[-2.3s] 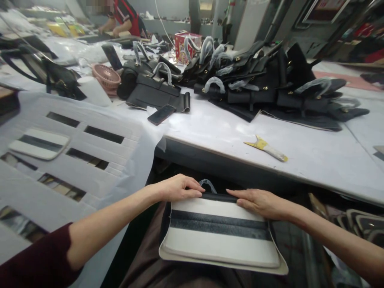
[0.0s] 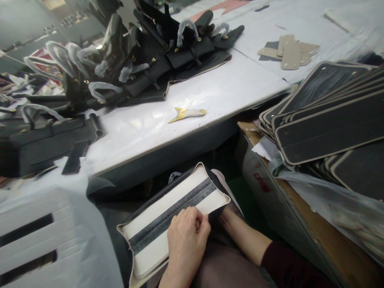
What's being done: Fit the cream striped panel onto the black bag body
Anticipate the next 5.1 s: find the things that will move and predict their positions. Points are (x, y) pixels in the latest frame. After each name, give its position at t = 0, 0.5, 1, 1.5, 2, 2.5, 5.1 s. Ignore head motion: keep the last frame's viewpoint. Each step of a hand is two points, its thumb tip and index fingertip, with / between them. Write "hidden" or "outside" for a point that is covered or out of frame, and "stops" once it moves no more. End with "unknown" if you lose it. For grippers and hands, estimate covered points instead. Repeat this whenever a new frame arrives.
black bag body: (215, 214) (218, 214) (212, 222) (203, 232) (187, 246) (175, 257) (185, 243)
left hand: (202, 215)/(200, 226) (202, 215)/(201, 225) (203, 215)/(203, 223) (195, 229)/(193, 223) (175, 246)/(177, 253) (160, 263)/(163, 268) unknown

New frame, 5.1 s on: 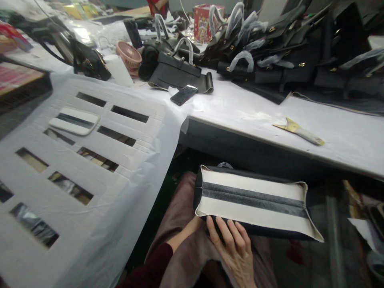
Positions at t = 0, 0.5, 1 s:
right hand: (218, 239)/(208, 222) (215, 234)/(206, 222) (228, 240)/(225, 224)

